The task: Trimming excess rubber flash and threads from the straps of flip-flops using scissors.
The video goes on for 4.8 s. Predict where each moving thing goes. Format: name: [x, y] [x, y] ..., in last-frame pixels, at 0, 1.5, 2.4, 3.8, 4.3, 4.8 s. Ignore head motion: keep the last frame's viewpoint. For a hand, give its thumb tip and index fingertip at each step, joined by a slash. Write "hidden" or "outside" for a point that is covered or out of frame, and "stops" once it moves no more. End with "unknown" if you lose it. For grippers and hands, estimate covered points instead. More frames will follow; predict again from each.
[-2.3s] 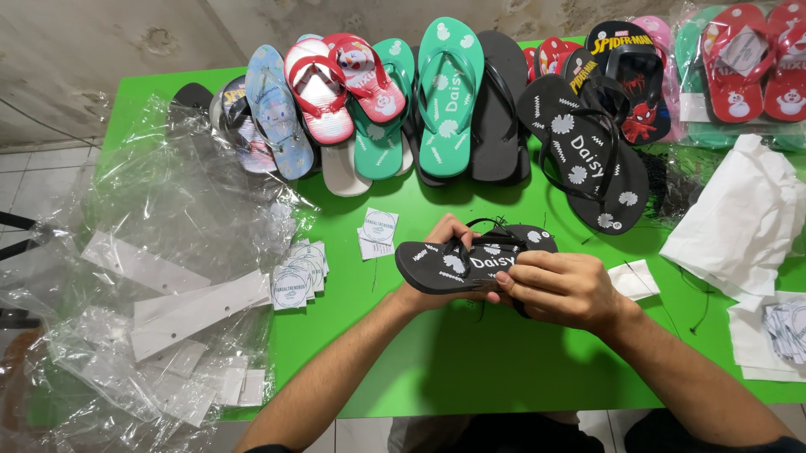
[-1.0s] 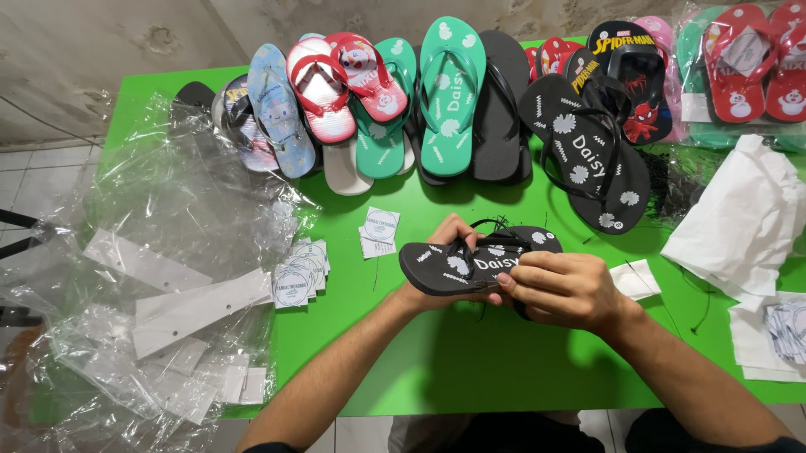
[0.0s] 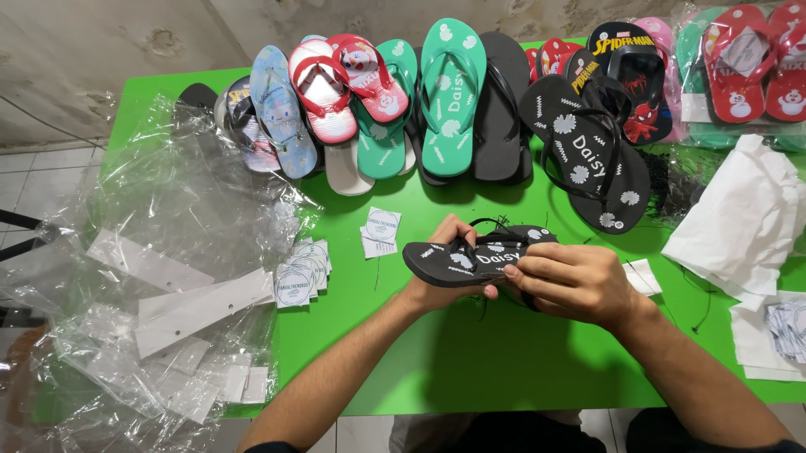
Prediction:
black Daisy flip-flop: [482, 258] [479, 256] [472, 245] [482, 225] [462, 224] [422, 212]
black-handled scissors: [519, 288] [517, 286] [569, 234] [547, 248] [530, 258] [530, 255]
left hand: [498, 288]/[468, 248] [499, 278]/[467, 247] [490, 263]/[451, 239] [438, 250]/[473, 236] [491, 254]/[466, 246] [443, 231]/[439, 226]
right hand: [522, 276]/[520, 282] [518, 275]/[516, 282] [536, 242]/[570, 210] [514, 253]/[549, 218] [495, 263]/[518, 227] [501, 262]/[507, 244]

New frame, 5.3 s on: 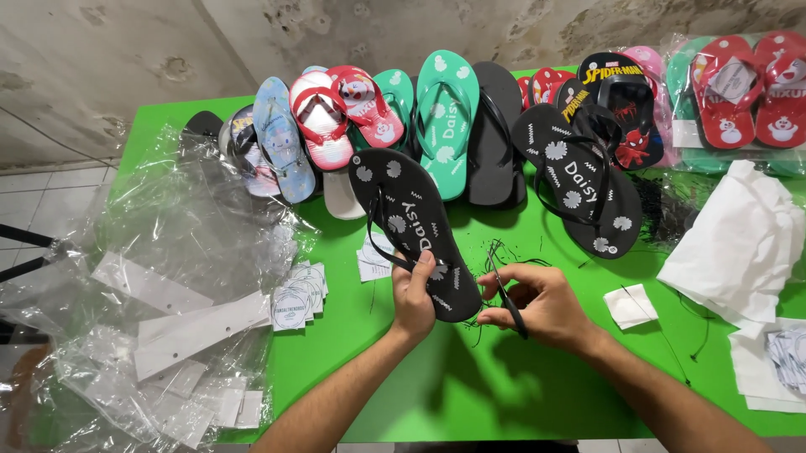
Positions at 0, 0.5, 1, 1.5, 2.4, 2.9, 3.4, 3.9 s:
black Daisy flip-flop: [417, 235] [422, 241] [424, 242] [419, 238] [440, 254] [435, 250] [440, 250] [506, 311]
black-handled scissors: [505, 299] [493, 329] [491, 328] [493, 315] [494, 310] [471, 310] [474, 300] [493, 240]
left hand: [428, 253]/[434, 244] [430, 265]/[434, 249] [433, 265]/[444, 252] [424, 267]/[430, 244] [441, 286]/[481, 270] [438, 271]/[452, 279] [441, 276]/[471, 271] [487, 346]/[492, 306]
right hand: [479, 322]/[482, 293] [465, 351]/[474, 324] [464, 348]/[481, 328] [467, 332]/[477, 313] [468, 332]/[509, 289] [468, 326]/[498, 293] [471, 314]/[483, 292] [499, 271]/[517, 243]

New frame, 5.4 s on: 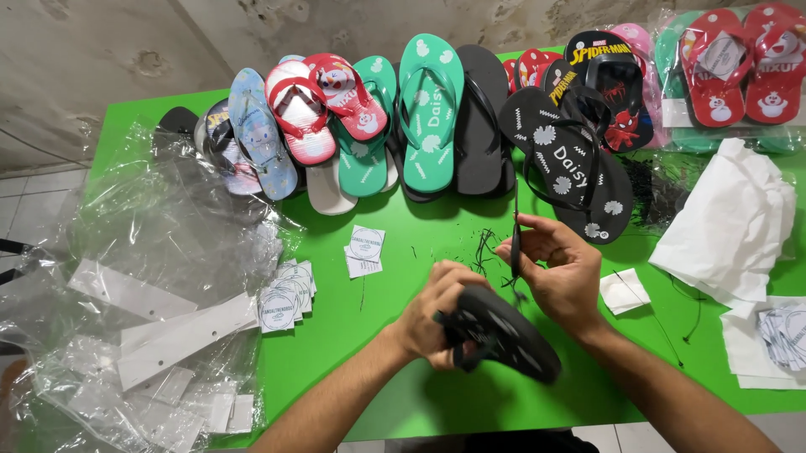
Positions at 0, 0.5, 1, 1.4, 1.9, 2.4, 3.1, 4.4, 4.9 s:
black Daisy flip-flop: [501, 333] [425, 223] [428, 224] [429, 223] [431, 223] [447, 228] [465, 243] [465, 271] [453, 245]
black-handled scissors: [516, 237] [505, 244] [507, 255] [508, 256] [499, 245] [513, 249] [524, 237] [495, 251] [505, 245]
left hand: [480, 350]/[478, 313] [436, 254]/[434, 238] [442, 251]/[435, 240] [443, 253]/[435, 245] [432, 252]/[436, 230] [454, 259]/[453, 237] [450, 272]/[455, 271] [470, 309]/[463, 220] [446, 251]/[427, 235]
right hand: [500, 252]/[518, 217] [485, 263]/[496, 229] [495, 270]/[509, 240] [490, 276]/[511, 232] [490, 260]/[496, 226] [489, 272]/[502, 239] [499, 260]/[514, 232] [477, 275]/[481, 247] [493, 265]/[494, 241]

